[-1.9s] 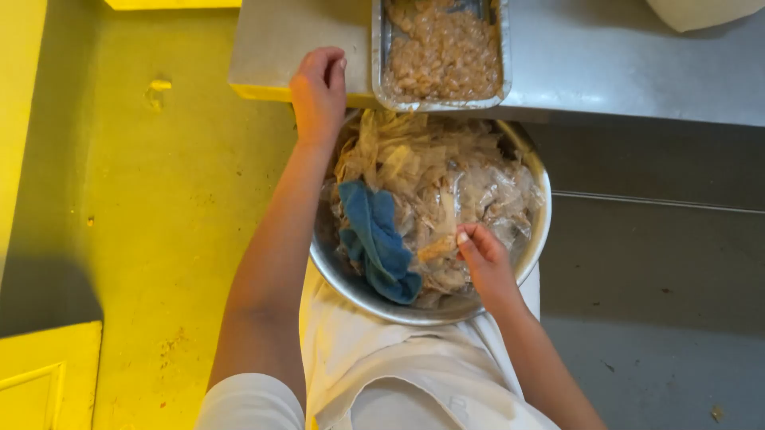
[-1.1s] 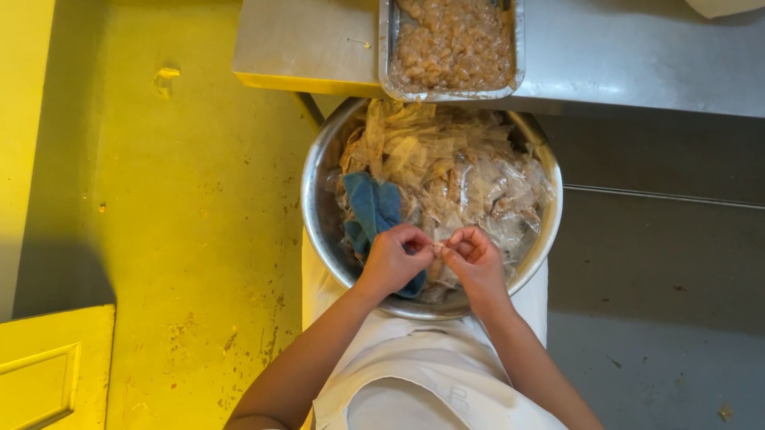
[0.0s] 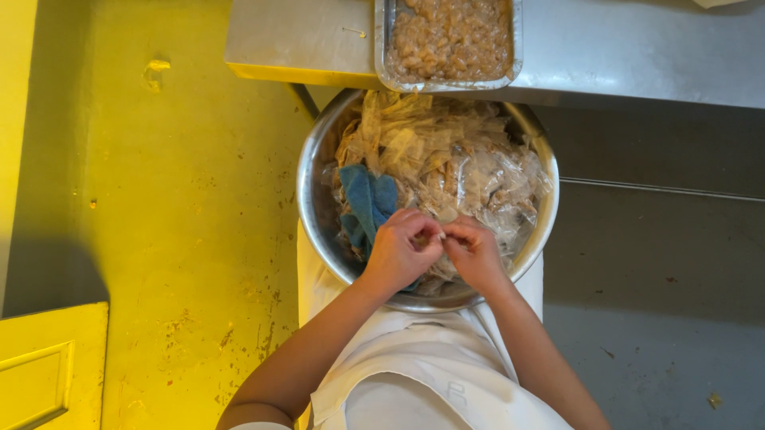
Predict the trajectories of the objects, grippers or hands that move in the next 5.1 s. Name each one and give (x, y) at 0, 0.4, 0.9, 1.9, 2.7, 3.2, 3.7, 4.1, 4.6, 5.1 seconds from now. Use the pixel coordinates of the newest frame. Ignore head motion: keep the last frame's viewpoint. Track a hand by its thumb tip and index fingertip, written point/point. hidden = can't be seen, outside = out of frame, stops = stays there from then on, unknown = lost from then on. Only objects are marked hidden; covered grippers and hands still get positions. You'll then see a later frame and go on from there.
blue cloth: (367, 208) (389, 235) (416, 250) (398, 234) stops
small plastic-wrapped filling roll: (433, 240) (436, 261) (423, 238) hidden hidden hidden hidden hidden hidden hidden
small plastic-wrapped filling roll: hidden hidden hidden (454, 191) (453, 245) (463, 227) (554, 235) (473, 203) (442, 214) (429, 226)
left hand: (439, 237)/(437, 235) (390, 217)/(387, 201) (413, 226)/(413, 216) (449, 177)/(453, 170) (435, 160)/(435, 161) (449, 218)/(450, 219) (419, 65)/(430, 69) (430, 182)/(430, 137) (444, 195)/(450, 198) (355, 55)/(352, 14)
right hand: (443, 238)/(436, 230) (440, 239)/(430, 241) (429, 243)/(423, 244) (462, 165)/(452, 167) (462, 229)/(449, 231) (458, 232)/(458, 234) (560, 219)/(542, 233) (469, 204)/(470, 205) (462, 202)/(458, 198) (452, 214)/(447, 218)

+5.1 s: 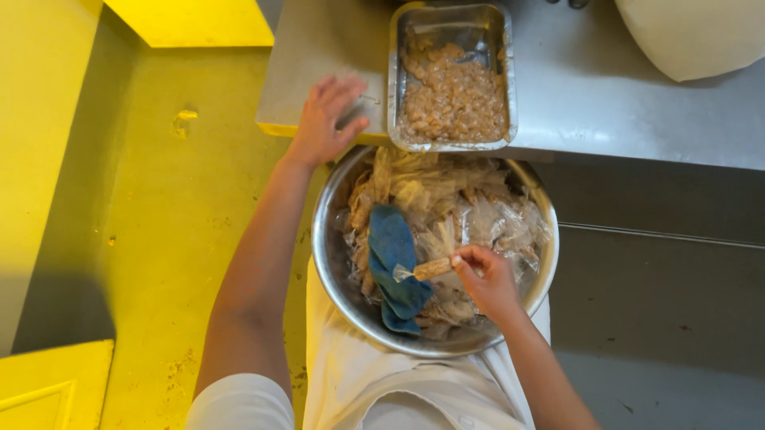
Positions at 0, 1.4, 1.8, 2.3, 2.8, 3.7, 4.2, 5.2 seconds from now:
blue cloth: (394, 265) (394, 265) (394, 265) (394, 265) (394, 265) (394, 298) (390, 263) (390, 263)
small plastic-wrapped filling roll: (433, 269) (457, 265) (449, 287) (438, 292) (449, 283) (392, 274) hidden hidden
left hand: (368, 119)/(366, 86) (436, 222)/(439, 221) (444, 293)/(441, 290) (434, 293)/(434, 290) (446, 285)/(444, 285) (392, 256)/(390, 264) (403, 149)/(392, 81) (411, 225)/(429, 213)
right hand: (454, 258)/(450, 262) (477, 266)/(477, 261) (453, 284)/(453, 275) (439, 298)/(440, 295) (445, 287)/(438, 283) (410, 287)/(404, 287) (445, 251)/(443, 249) (457, 265)/(448, 277)

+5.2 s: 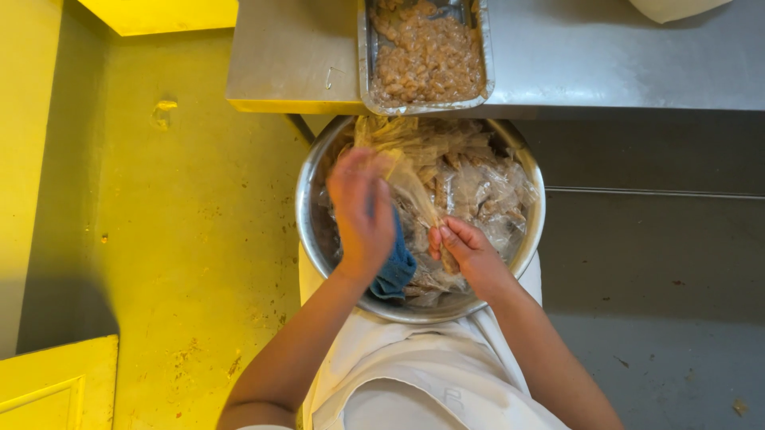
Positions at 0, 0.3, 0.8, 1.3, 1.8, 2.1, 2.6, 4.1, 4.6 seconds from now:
small plastic-wrapped filling roll: (446, 248) (438, 237) (529, 248) (416, 212) (428, 236) (430, 254) (426, 256) hidden hidden
left hand: (390, 188)/(407, 173) (433, 239)/(429, 236) (380, 107)/(404, 82) (435, 232)/(443, 242) (433, 235)/(431, 224) (425, 254)/(429, 250) (423, 258)/(421, 253) (417, 262)/(424, 241) (461, 187)/(465, 185)
right hand: (443, 228)/(435, 241) (437, 241)/(437, 246) (531, 233)/(518, 250) (448, 205)/(443, 209) (439, 238)/(439, 232) (436, 254)/(436, 248) (429, 259)/(431, 254) (463, 187)/(482, 174) (462, 179)/(457, 178)

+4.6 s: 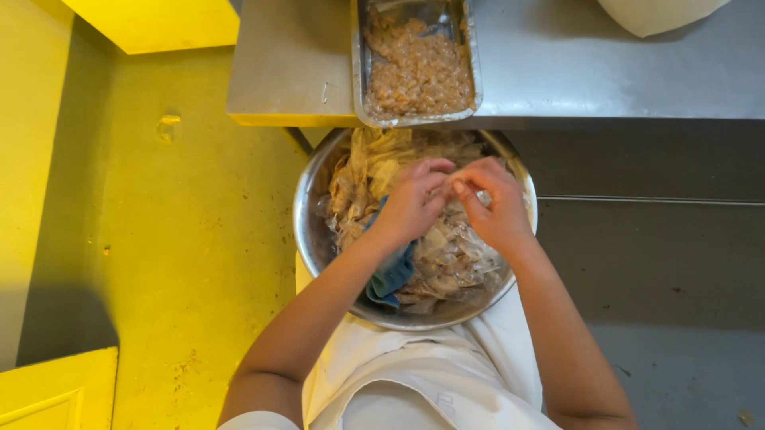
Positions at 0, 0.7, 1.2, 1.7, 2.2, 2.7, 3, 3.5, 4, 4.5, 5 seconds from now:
blue cloth: (390, 265) (390, 265) (390, 265) (390, 265) (390, 265) (390, 265) (390, 265) (390, 265) (384, 257) (370, 257) (353, 241)
small plastic-wrapped filling roll: (449, 197) (453, 250) (455, 241) (509, 236) (425, 213) (433, 243) (437, 258) (429, 254) (445, 259) (398, 262) hidden
left hand: (452, 192)/(457, 189) (381, 165)/(392, 152) (450, 251)/(443, 239) (354, 141)/(377, 97) (428, 225)/(430, 233) (436, 248)/(437, 238) (434, 264)/(431, 262) (429, 257)/(426, 254) (403, 225)/(404, 217) (395, 246)/(402, 243) (410, 244)/(414, 214)
right hand: (453, 184)/(448, 183) (452, 230)/(445, 238) (456, 244)/(451, 245) (506, 230)/(497, 237) (453, 201)/(445, 202) (445, 241)/(443, 236) (442, 257)/(440, 249) (436, 260)/(435, 246) (445, 239)/(436, 239) (399, 272)/(396, 275) (432, 253)/(421, 243)

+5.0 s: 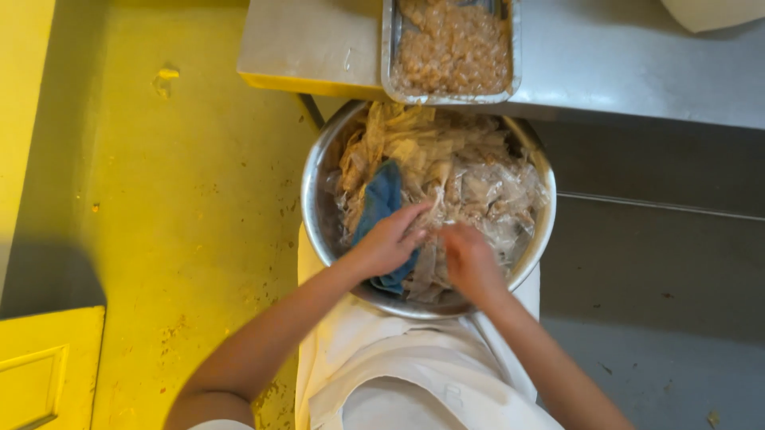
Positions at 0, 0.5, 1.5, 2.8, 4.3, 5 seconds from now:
small plastic-wrapped filling roll: hidden hidden (443, 258) (552, 265) (432, 252) (454, 208)
left hand: (426, 233)/(433, 201) (421, 183)/(429, 165) (411, 171)/(421, 188) (394, 125)/(423, 78) (356, 99)/(357, 64) (450, 187)/(459, 184)
right hand: (445, 244)/(435, 232) (438, 262)/(422, 253) (442, 243)/(432, 245) (561, 240)/(542, 250) (457, 240)/(453, 245) (477, 201)/(474, 201)

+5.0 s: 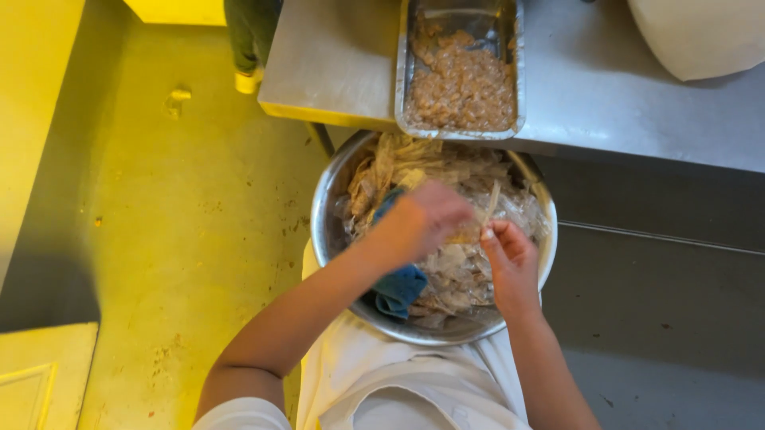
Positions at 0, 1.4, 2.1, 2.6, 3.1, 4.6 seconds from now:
blue cloth: (398, 277) (398, 277) (399, 266) (438, 285) (483, 287) (483, 287)
small plastic-wrapped filling roll: (464, 236) (442, 287) (441, 297) (437, 285) hidden hidden
left hand: (461, 218)/(470, 215) (440, 286)/(446, 283) (396, 234)/(390, 212) (431, 269)/(431, 266) (461, 279)/(475, 266) (466, 187)/(473, 207)
right hand: (485, 231)/(483, 231) (448, 285)/(458, 284) (447, 280)/(439, 278) (441, 290)/(436, 294) (524, 223)/(523, 207) (492, 263)/(478, 266)

